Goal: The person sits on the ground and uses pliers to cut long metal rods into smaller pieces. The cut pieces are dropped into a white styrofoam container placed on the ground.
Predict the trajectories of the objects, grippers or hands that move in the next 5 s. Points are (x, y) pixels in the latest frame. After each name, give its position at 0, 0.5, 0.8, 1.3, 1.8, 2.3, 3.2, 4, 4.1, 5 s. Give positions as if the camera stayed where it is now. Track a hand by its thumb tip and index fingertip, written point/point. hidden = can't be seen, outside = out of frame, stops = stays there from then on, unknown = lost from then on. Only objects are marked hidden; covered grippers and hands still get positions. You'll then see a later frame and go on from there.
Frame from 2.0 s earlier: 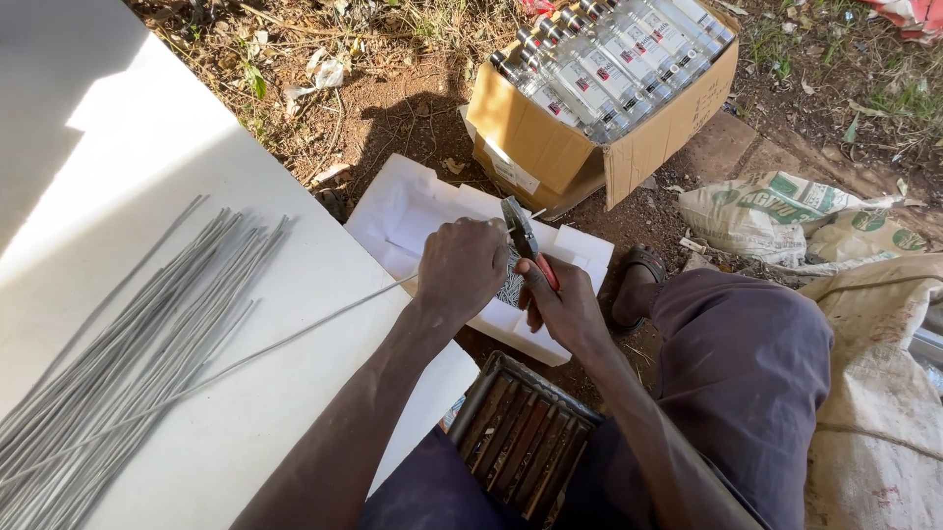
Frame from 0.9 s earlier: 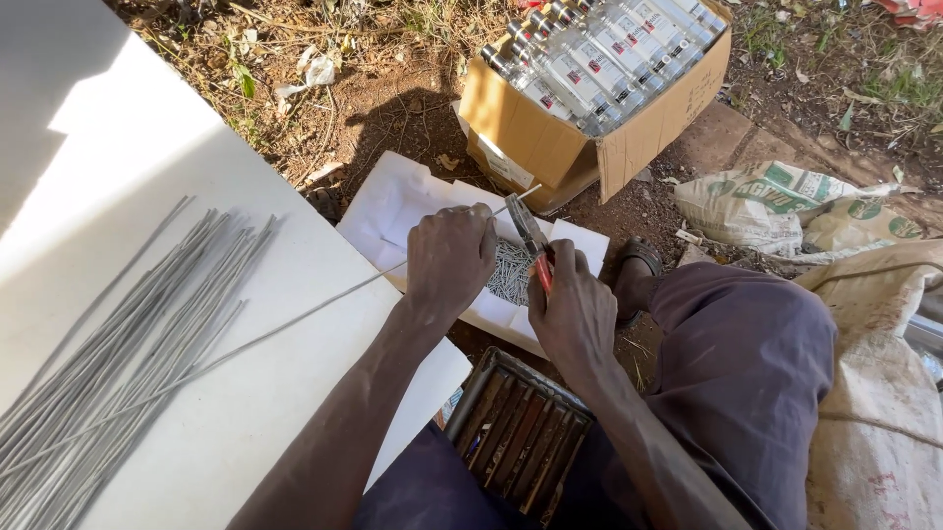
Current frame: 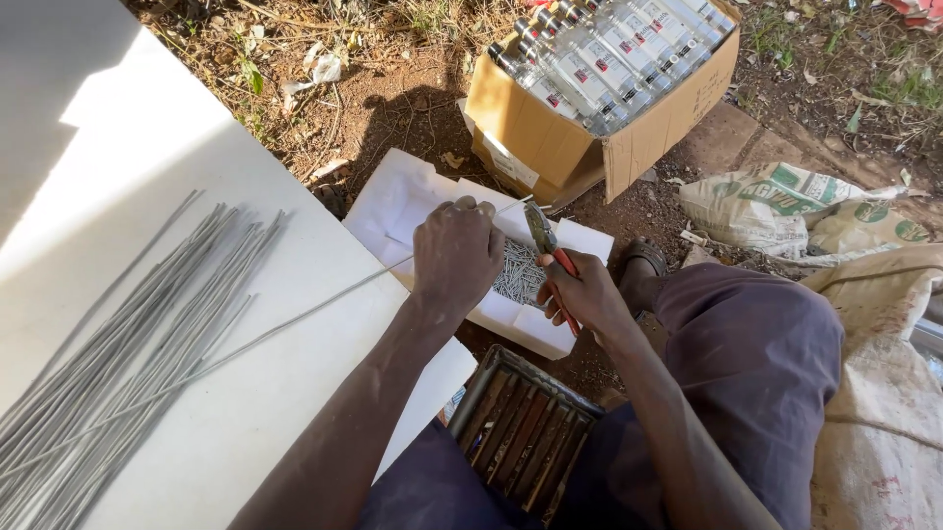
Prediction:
red-handled pliers: (550, 253) (555, 256) (547, 250) (540, 239) (540, 239) (541, 238) (552, 248) (553, 262) (551, 264) (533, 242)
long thin metal rod: (273, 333) (273, 330) (276, 328) (282, 311) (280, 319) (278, 317) (286, 309) (287, 320) (285, 318) (292, 304)
left hand: (484, 226)/(489, 220) (482, 226)/(486, 217) (478, 223)/(483, 218) (489, 229)/(498, 229) (493, 232)/(503, 230) (494, 233)/(506, 231) (486, 228)/(500, 224) (488, 231)/(492, 232) (489, 230)/(493, 230) (500, 233)/(494, 260)
right hand: (541, 258)/(534, 266) (553, 256)/(536, 266) (536, 258)/(525, 264) (533, 252)/(525, 264) (531, 250)/(526, 271) (539, 243)/(523, 265) (542, 254)/(534, 265) (550, 259)/(525, 277) (550, 258)/(524, 271) (526, 260)/(522, 241)

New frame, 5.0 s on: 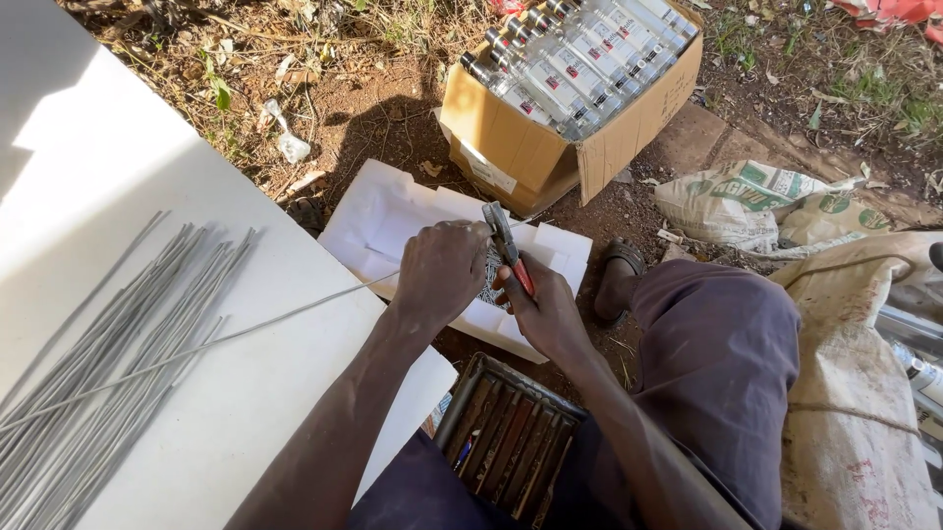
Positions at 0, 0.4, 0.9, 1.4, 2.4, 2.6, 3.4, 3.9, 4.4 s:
red-handled pliers: (508, 250) (506, 251) (510, 249) (516, 268) (516, 253) (509, 253) (502, 249) (497, 256) (513, 274)
long thin metal rod: (265, 324) (280, 310) (261, 297) (261, 328) (268, 343) (272, 333) (267, 321) (260, 332) (273, 331)
left hand: (476, 242)/(470, 270) (473, 243)/(479, 262) (469, 238)/(477, 245) (466, 234)/(475, 239) (465, 236)/(469, 249) (468, 233)/(476, 241) (472, 243)/(482, 258) (471, 239)/(476, 249) (466, 231)/(474, 231)
right hand: (502, 268)/(498, 250) (493, 266)/(497, 289) (498, 261)/(493, 256) (519, 261)/(490, 289) (508, 267)/(507, 264) (497, 268)/(496, 279) (486, 263)/(491, 297) (481, 256)/(479, 292) (514, 269)/(493, 301)

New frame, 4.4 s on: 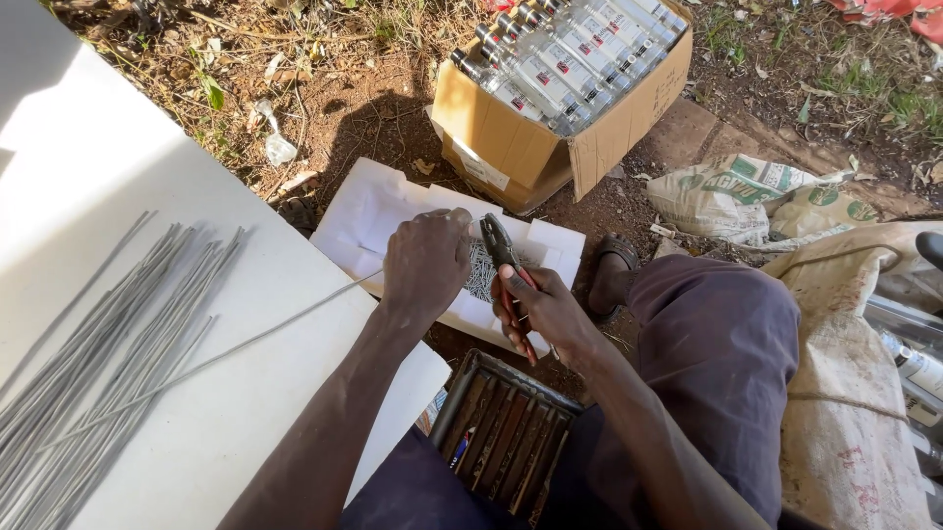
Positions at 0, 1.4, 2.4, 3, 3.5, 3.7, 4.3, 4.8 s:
red-handled pliers: (507, 272) (510, 278) (579, 328) (544, 313) (523, 280) (533, 271) (527, 258) (519, 254)
long thin metal rod: (265, 333) (298, 321) (397, 320) (376, 321) (366, 292) (341, 295) (331, 312) (319, 323)
left hand: (459, 230)/(467, 230) (449, 241)/(460, 236) (547, 289)/(531, 303) (498, 285)/(489, 317) (482, 257)/(469, 277) (475, 253)/(472, 281) (479, 251)/(490, 266) (481, 251)/(492, 261)
right hand: (508, 267)/(487, 300) (508, 280)/(491, 291) (570, 343)/(558, 344) (545, 336)/(544, 343) (525, 295)/(514, 294) (524, 275)/(513, 293) (514, 271)/(509, 278) (510, 269)/(504, 293)

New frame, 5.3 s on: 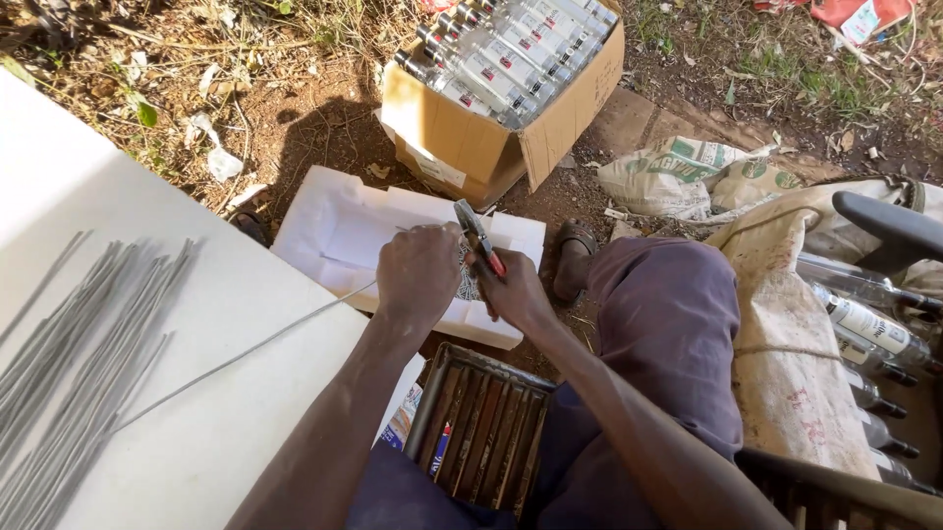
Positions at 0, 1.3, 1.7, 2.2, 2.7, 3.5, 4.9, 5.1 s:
red-handled pliers: (482, 246) (476, 245) (483, 259) (471, 256) (476, 230) (475, 221) stops
long thin metal rod: (295, 324) (296, 328) (304, 323) (319, 301) (324, 291) (335, 293) (318, 303) (320, 302)
left hand: (445, 244)/(452, 257) (424, 231)/(435, 225) (426, 236)/(429, 233) (428, 233)/(431, 227) (422, 216)/(426, 219) (437, 229)/(450, 225) (416, 221)/(423, 211) (416, 218)/(421, 210)
right hand: (475, 265)/(476, 286) (471, 229)/(460, 261) (469, 256)/(462, 280) (466, 241)/(446, 272) (461, 241)/(462, 256) (464, 235)/(466, 246) (481, 251)/(478, 264) (481, 243)/(490, 253)

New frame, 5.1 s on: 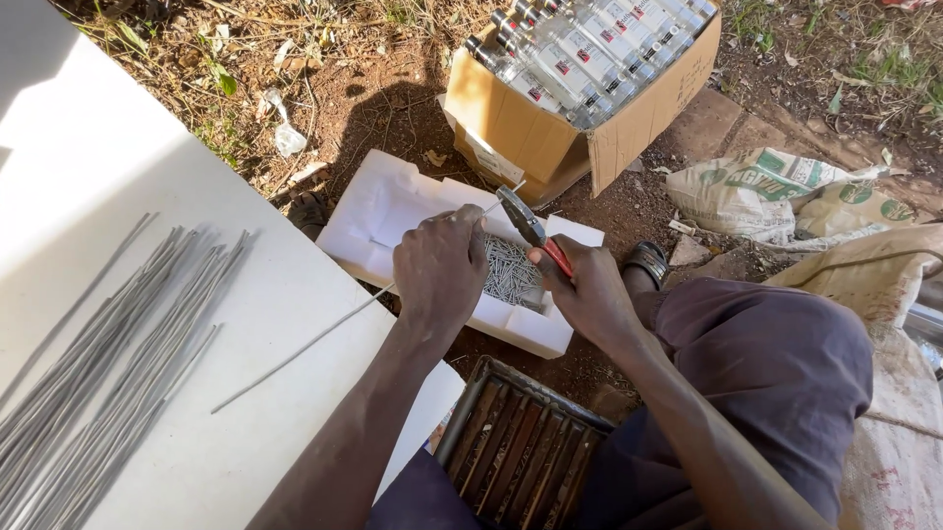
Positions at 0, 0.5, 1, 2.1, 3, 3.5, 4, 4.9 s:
red-handled pliers: (535, 236) (529, 237) (534, 258) (550, 242) (509, 244) (511, 242) (522, 241) (529, 239)
long thin metal rod: (362, 306) (368, 305) (365, 299) (367, 297) (385, 293) (386, 293) (386, 284) (386, 283)
left hand: (471, 227)/(477, 218) (468, 239)/(472, 235) (473, 231)/(472, 222) (466, 237)/(471, 226) (485, 233)/(488, 240) (487, 229)/(489, 234) (480, 230)/(479, 232) (465, 226)/(474, 222)
right hand: (537, 260)/(546, 271) (534, 268)/(549, 248) (533, 247)/(509, 275) (545, 256)/(547, 268) (509, 261)/(509, 262) (508, 249)/(509, 290) (516, 260)/(515, 260) (530, 263)/(539, 260)

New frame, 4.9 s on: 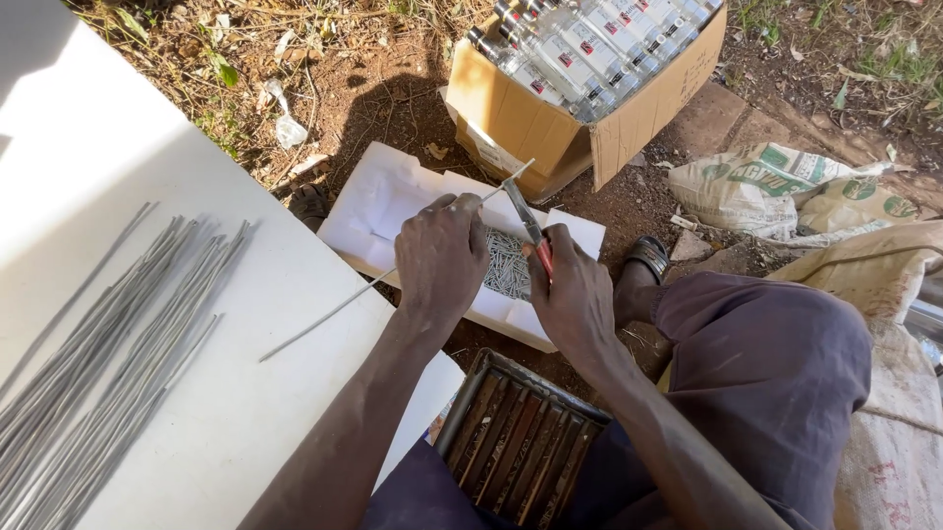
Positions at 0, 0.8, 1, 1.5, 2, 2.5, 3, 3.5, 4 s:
red-handled pliers: (532, 230) (543, 237) (538, 254) (548, 236) (518, 232) (512, 233) (513, 231) (528, 235) (510, 267)
left hand: (468, 216)/(477, 212) (473, 223)/(477, 214) (475, 227)/(480, 214) (472, 227)/(480, 211) (483, 220)/(488, 219) (483, 221)/(487, 225) (488, 220)/(489, 229) (476, 215)/(479, 216) (479, 216)/(484, 217)
right hand: (533, 254)/(542, 251) (534, 246)/(530, 267) (529, 250)/(518, 265) (541, 244)/(529, 246) (512, 251)/(509, 241) (509, 255)/(508, 240) (502, 247)/(497, 257) (520, 255)/(520, 243) (517, 262)/(490, 292)

